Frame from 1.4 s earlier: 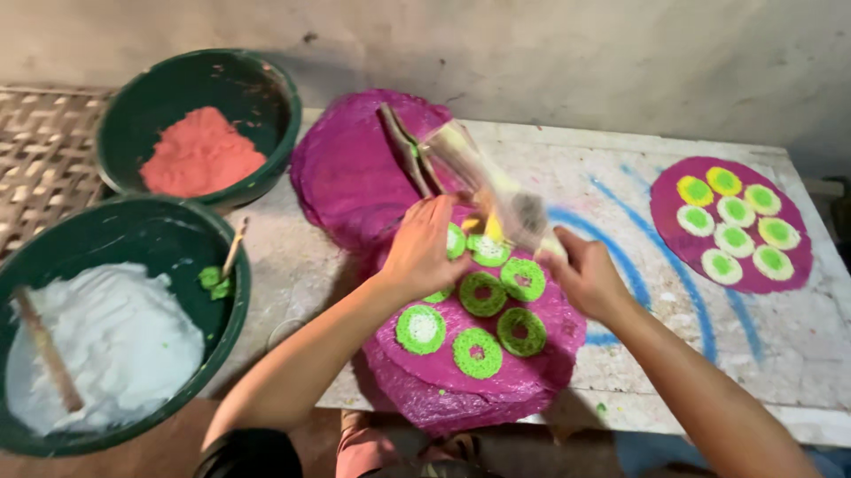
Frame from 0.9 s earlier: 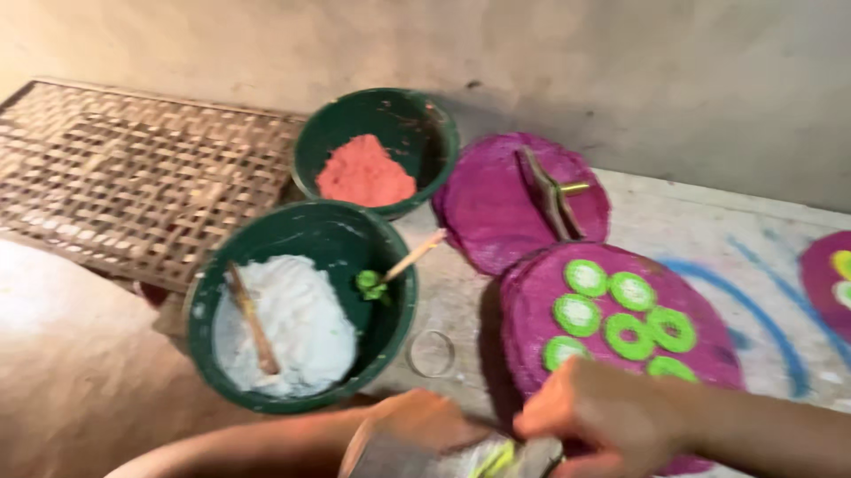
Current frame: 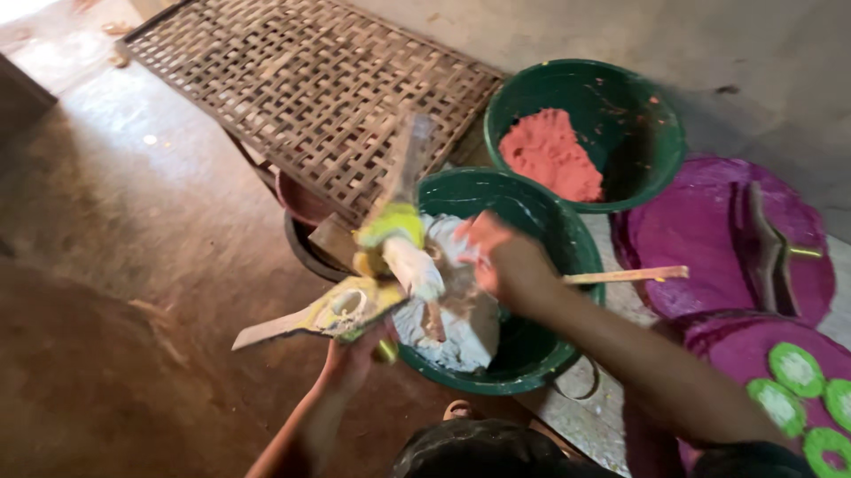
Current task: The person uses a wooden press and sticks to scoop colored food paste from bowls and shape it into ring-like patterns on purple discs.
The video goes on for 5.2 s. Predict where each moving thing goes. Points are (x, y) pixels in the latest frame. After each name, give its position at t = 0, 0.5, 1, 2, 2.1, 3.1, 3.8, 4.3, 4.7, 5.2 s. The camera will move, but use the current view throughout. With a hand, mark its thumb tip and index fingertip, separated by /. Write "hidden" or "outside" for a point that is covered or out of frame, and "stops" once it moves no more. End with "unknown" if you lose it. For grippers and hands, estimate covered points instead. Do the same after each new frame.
wooden hand press: (372, 266) (347, 270) (344, 269) (447, 279) (442, 277) (440, 270) (383, 242) (382, 215) (337, 178) (595, 340)
flat wooden scooping stick: (433, 313) (451, 234) (440, 300) (468, 291) (480, 294) (464, 291) (488, 262) (462, 261) (432, 285) (415, 282)
left hand: (386, 320)/(389, 318) (379, 296)/(383, 296) (380, 292)/(385, 290) (470, 302)/(459, 257) (457, 299)/(443, 252) (428, 247)/(451, 233) (401, 245)/(392, 221) (407, 236)/(389, 208) (368, 207)/(345, 179) (541, 396)/(565, 345)
right hand: (452, 262)/(463, 238) (467, 249)/(469, 241) (470, 311)/(455, 303) (497, 302)/(493, 290) (529, 310)/(522, 300) (491, 292)/(492, 285) (528, 287)/(503, 259) (481, 296)/(472, 266) (460, 317)/(450, 286) (717, 312)/(742, 214)

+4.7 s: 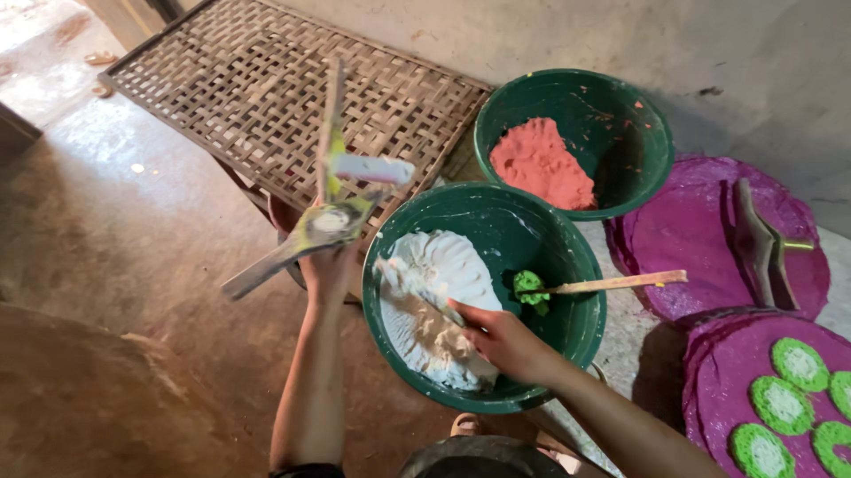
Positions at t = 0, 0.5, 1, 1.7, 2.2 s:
wooden hand press: (330, 199) (601, 351) outside outside outside
flat wooden scooping stick: (432, 299) (415, 296) stops
left hand: (362, 226)/(337, 199) (550, 410)/(570, 355) outside outside outside
right hand: (463, 331)/(451, 300) (722, 319)/(738, 216) outside outside outside

